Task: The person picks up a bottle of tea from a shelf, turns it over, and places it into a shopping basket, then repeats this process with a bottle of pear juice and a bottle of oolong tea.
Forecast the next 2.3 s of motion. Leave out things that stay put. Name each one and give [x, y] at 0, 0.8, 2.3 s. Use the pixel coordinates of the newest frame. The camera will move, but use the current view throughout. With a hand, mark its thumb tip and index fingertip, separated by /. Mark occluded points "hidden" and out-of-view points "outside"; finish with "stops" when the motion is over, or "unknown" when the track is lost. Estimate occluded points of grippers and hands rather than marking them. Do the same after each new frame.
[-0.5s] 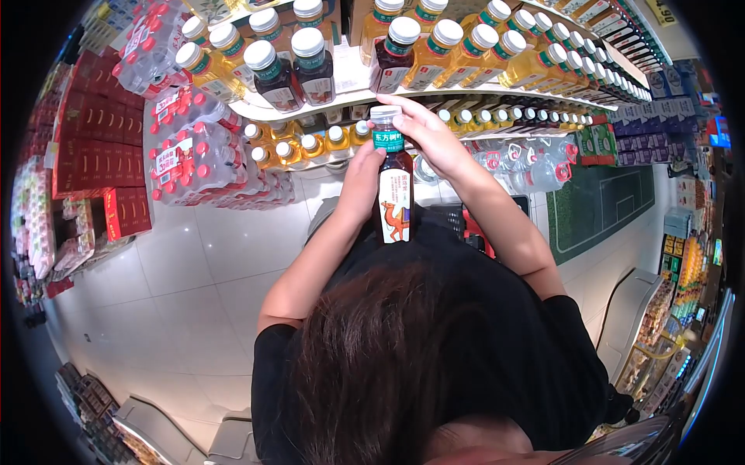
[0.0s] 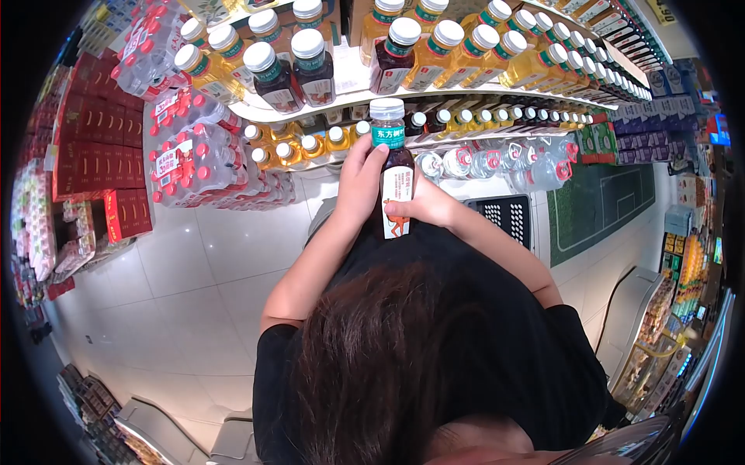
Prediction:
dark tea bottle with white cap and camel label: [393, 171] [417, 156] [405, 156]
left hand: [380, 147]/[392, 134] [402, 131]/[417, 117] [386, 130]/[404, 112]
right hand: [382, 204]/[385, 149] [412, 206]/[425, 123] [392, 207]/[430, 119]

